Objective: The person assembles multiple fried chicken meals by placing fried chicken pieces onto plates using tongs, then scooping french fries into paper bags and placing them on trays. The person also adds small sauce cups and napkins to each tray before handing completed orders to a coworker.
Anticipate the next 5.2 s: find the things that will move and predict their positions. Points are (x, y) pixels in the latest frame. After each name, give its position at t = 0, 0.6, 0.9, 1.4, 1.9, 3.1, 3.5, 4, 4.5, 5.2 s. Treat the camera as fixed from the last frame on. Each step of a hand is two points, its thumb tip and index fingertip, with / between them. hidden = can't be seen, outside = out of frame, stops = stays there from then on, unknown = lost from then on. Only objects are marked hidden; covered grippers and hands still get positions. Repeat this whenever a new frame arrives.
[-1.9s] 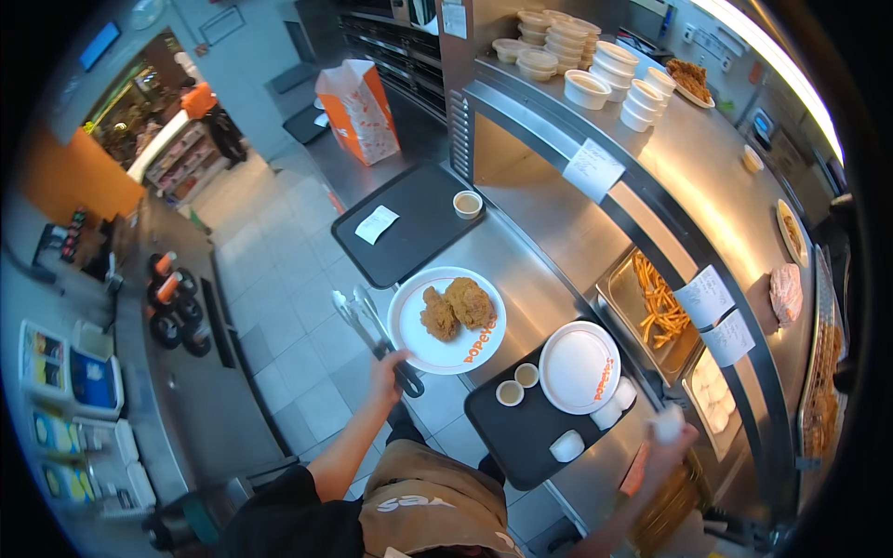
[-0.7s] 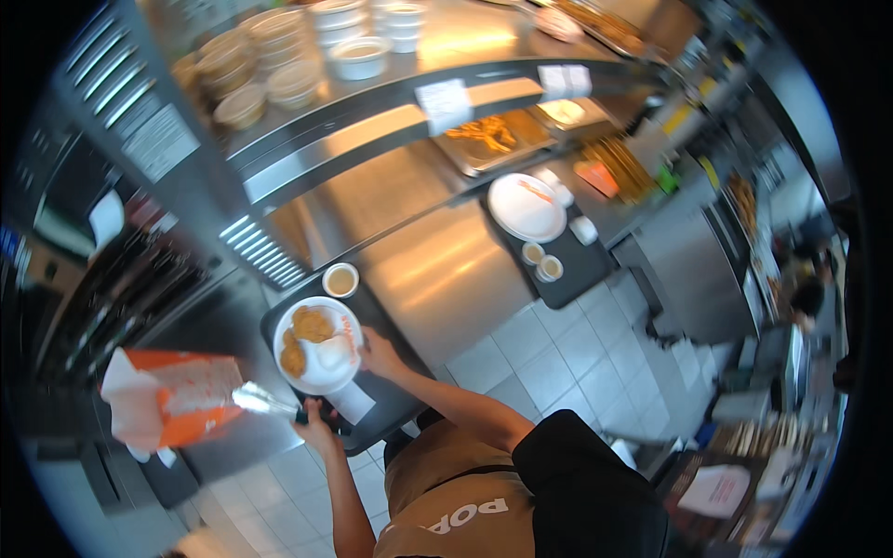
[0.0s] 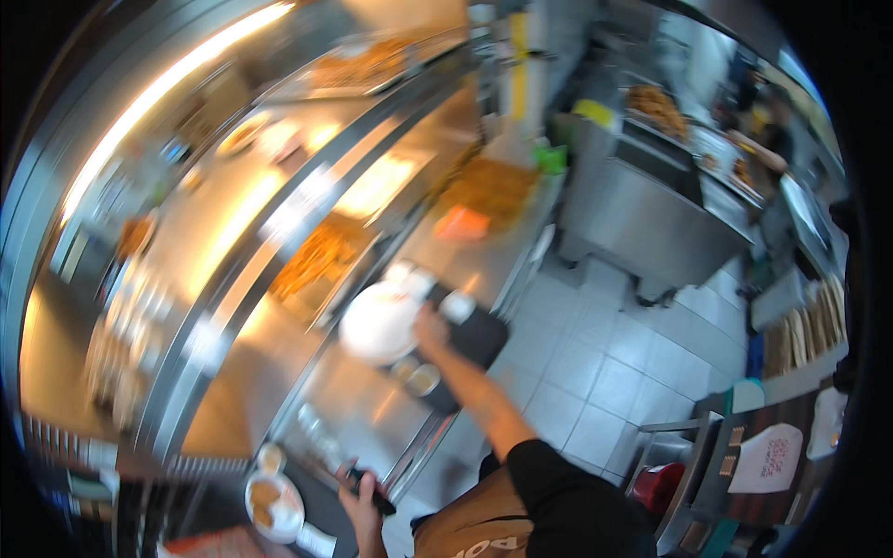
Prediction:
metal tongs with black handle: (339, 460) (538, 221) (596, 138) (616, 93) (618, 78) (614, 98) (644, 99) (647, 106) (617, 105) (666, 151)
white Popeyes plate: (380, 324) (417, 316) (632, 251) (693, 220) (670, 180) (673, 182) (665, 176) (673, 186) stops
fried chicken piece: hidden hidden hidden (634, 110) (636, 88) (672, 190) (668, 181) (674, 195) (674, 197) (686, 196)
fried chicken piece: hidden hidden hidden hidden (636, 112) (625, 110) (650, 114) (671, 168) stops
fried chicken piece: hidden hidden hidden hidden (642, 107) (642, 107) (642, 107) (642, 107) (642, 107) (686, 171)
left hand: (364, 476)/(354, 464) (455, 293)/(453, 288) (595, 155)/(585, 145) (610, 93)/(618, 86) (622, 78)/(610, 80) (618, 99)/(604, 95) (647, 96)/(635, 92) (649, 104)/(636, 96) (621, 109)/(611, 108) (667, 147)/(658, 147)
right hand: (418, 320)/(429, 309) (460, 318)/(460, 313) (662, 265)/(660, 261) (720, 229)/(715, 229) (701, 186)/(694, 189) (708, 185)/(702, 191) (703, 177)/(695, 181) (709, 186)/(702, 191) (709, 190)/(702, 194) (719, 186)/(711, 188)

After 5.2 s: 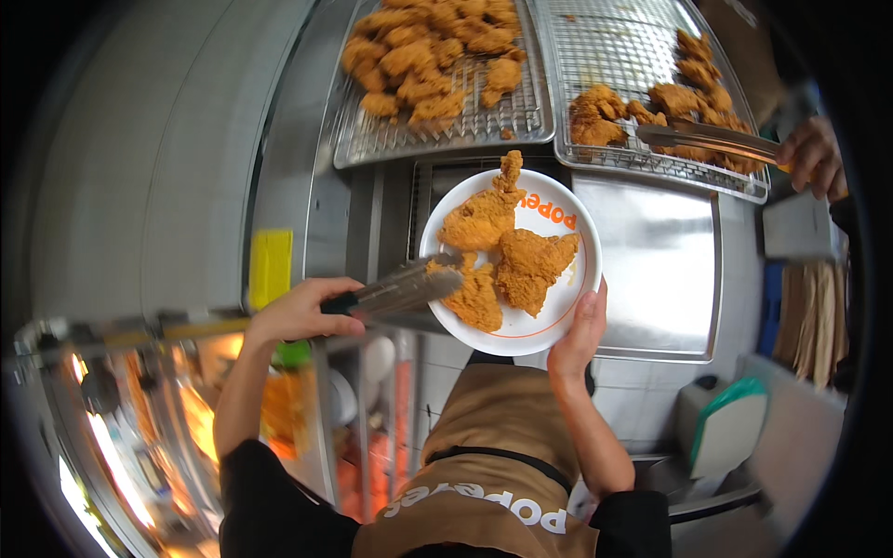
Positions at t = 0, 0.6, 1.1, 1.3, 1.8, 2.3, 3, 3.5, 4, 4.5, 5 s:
metal tongs with black handle: (391, 290) (450, 426) (385, 546) outside (311, 509) (300, 527) (290, 363) stops
white Popeyes plate: (509, 262) (476, 325) (380, 486) (363, 507) (321, 469) (310, 452) (301, 509) stops
fried chicken piece: (533, 266) (491, 313) (369, 489) (353, 507) (320, 473) (310, 457) (301, 511) stops
fried chicken piece: (481, 216) (435, 303) (343, 490) (331, 509) (301, 465) (297, 446) (293, 502) stops
fried chicken piece: (472, 293) (466, 366) (373, 519) (358, 533) (320, 487) (305, 464) (299, 513) stops
black serving tray: hidden (334, 464) (334, 464) (334, 464) (334, 464) (334, 464) (343, 466) (336, 463) (335, 483) (334, 503) (326, 512)
left hand: (360, 332)/(366, 299) (484, 428)/(470, 409) (386, 537)/(385, 536) (359, 552)/(358, 552) (319, 508)/(316, 502) (310, 530)/(304, 522) (336, 462)/(318, 454) outside outside unknown
right hand: (595, 290)/(588, 261) (532, 301)/(524, 283) (365, 497)/(359, 486) (341, 511)/(340, 505) (322, 474)/(318, 469) (314, 466)/(313, 455) (312, 367)/(296, 347) (330, 440)/(318, 429) (325, 459)/(314, 452) (329, 484)/(318, 474) (199, 542)/(194, 544)

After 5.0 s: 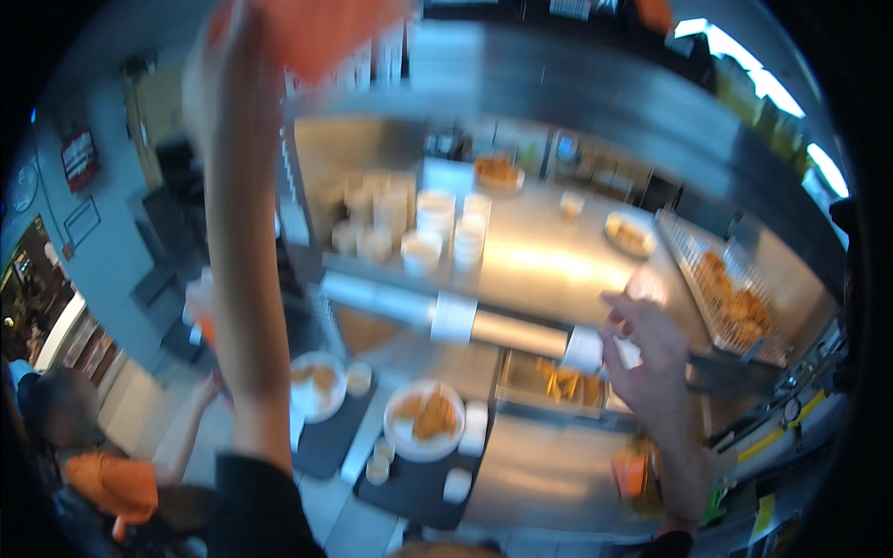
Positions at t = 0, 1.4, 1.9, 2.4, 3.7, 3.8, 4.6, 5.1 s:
metal tongs with black handle: (664, 478) (664, 478) (664, 478) (664, 478) (664, 478) (664, 478) (660, 475) (659, 546)
orange paper fry bag: (328, 31) hidden (525, 487) stops
orange paper fry bag: hidden hidden hidden (523, 459) (597, 487) (612, 487) stops
white order receipt: hidden (274, 221) (262, 241) (576, 459) (663, 376) stops
left hand: (232, 97)/(247, 95) (247, 261)/(242, 242) (251, 258)/(249, 256) (559, 444)/(557, 439) (580, 504)/(587, 493) (601, 501)/(605, 492) (658, 483)/(649, 484) (648, 543)/(642, 550)

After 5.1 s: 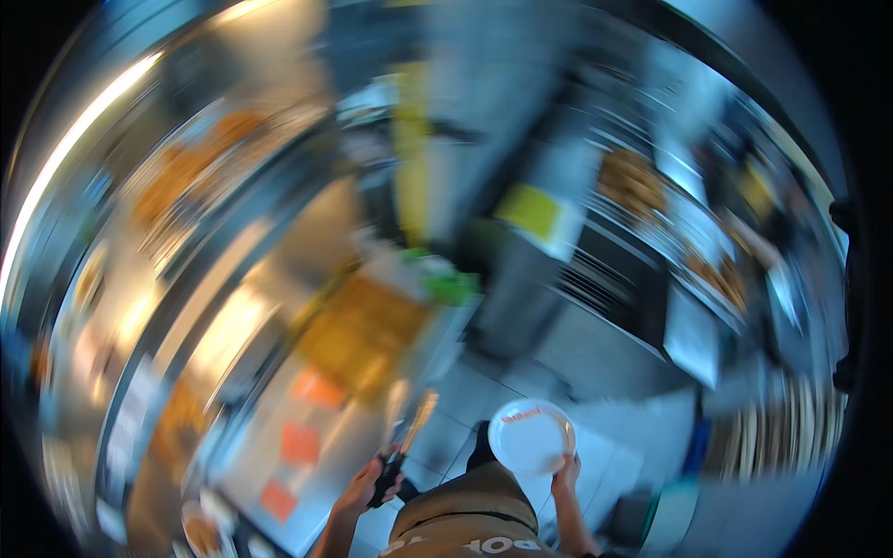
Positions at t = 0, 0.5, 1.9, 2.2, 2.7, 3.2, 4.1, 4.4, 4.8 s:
metal tongs with black handle: (398, 444) (641, 236) (619, 174) (625, 192) (645, 207) (613, 186) (438, 557) outside (90, 539)
white Popeyes plate: (532, 437) (674, 383) (667, 315) (658, 309) (666, 329) (664, 309) (461, 354) (273, 397) (104, 433)
fried chicken piece: hidden hidden hidden hidden hidden (601, 189) (447, 315) (257, 348) (96, 399)
left hand: (376, 460)/(398, 449) (628, 249)/(619, 229) (621, 178)/(607, 181) (623, 195)/(607, 194) (640, 214)/(630, 200) (611, 188)/(599, 192) (455, 557)/(435, 556) outside (103, 513)/(100, 511)
right hand: (567, 453)/(566, 445) (686, 416)/(684, 408) (689, 338)/(684, 333) (679, 334)/(676, 328) (684, 355)/(683, 349) (683, 335)/(681, 328) (553, 336)/(533, 330) (342, 404)/(319, 394) (111, 438)/(113, 433)

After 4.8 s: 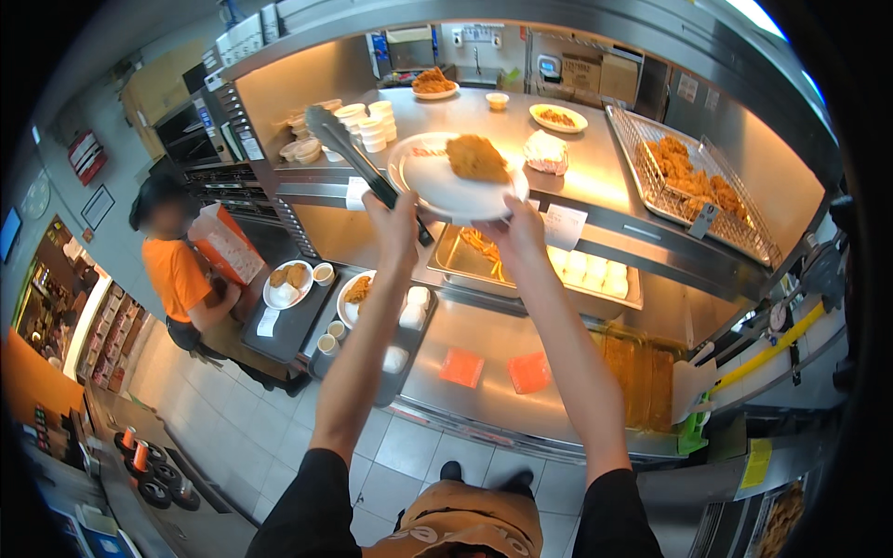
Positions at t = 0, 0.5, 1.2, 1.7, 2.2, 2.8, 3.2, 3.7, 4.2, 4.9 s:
metal tongs with black handle: (363, 167) (387, 153) (454, 394) (583, 468) (784, 499) (787, 482) (767, 532) outside hidden hidden
white Popeyes plate: (458, 176) (502, 79) stops
fried chicken piece: (477, 159) (498, 120) stops
white Popeyes plate: hidden hidden hidden (553, 518) outside outside outside outside outside outside
fried chicken piece: hidden hidden hidden hidden (772, 537) (781, 517) hidden outside outside hidden
left hand: (409, 187)/(401, 182) (426, 154)/(404, 158) (479, 431)/(464, 408) (555, 490)/(565, 468) (780, 498)/(791, 485) (786, 476)/(794, 470) (772, 530)/(770, 521) unknown
right hand: (506, 192)/(497, 191) (539, 471)/(533, 474) (584, 448)/(585, 448) (544, 544)/(548, 545) outside outside outside outside outside unknown

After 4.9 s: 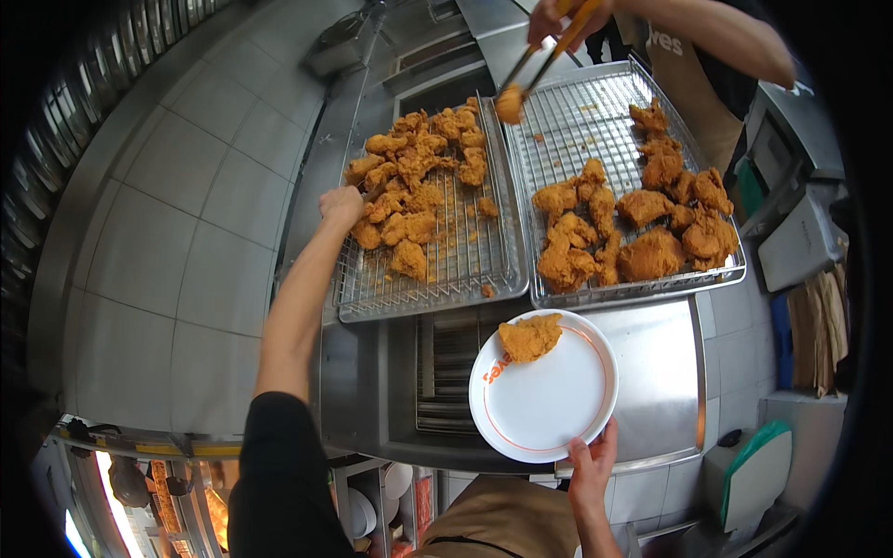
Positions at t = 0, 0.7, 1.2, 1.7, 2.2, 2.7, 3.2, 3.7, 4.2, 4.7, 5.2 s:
metal tongs with black handle: hidden (339, 512) outside outside outside outside (303, 541) (308, 505) (313, 516) (315, 529) (300, 533)
white Popeyes plate: (543, 385) (455, 450) outside outside outside outside stops
fried chicken piece: (530, 338) (424, 416) outside outside outside outside outside outside outside hidden hidden
fried chicken piece: hidden (375, 454) outside outside outside outside outside outside outside hidden hidden
left hand: (360, 206)/(345, 206) (347, 536)/(314, 517) outside outside outside outside outside outside outside outside outside
right hand: (575, 438)/(598, 407) (517, 466)/(516, 428) outside outside outside outside outside/(310, 544) (319, 524)/(313, 506) (324, 530)/(306, 514) (324, 542)/(305, 525) outside

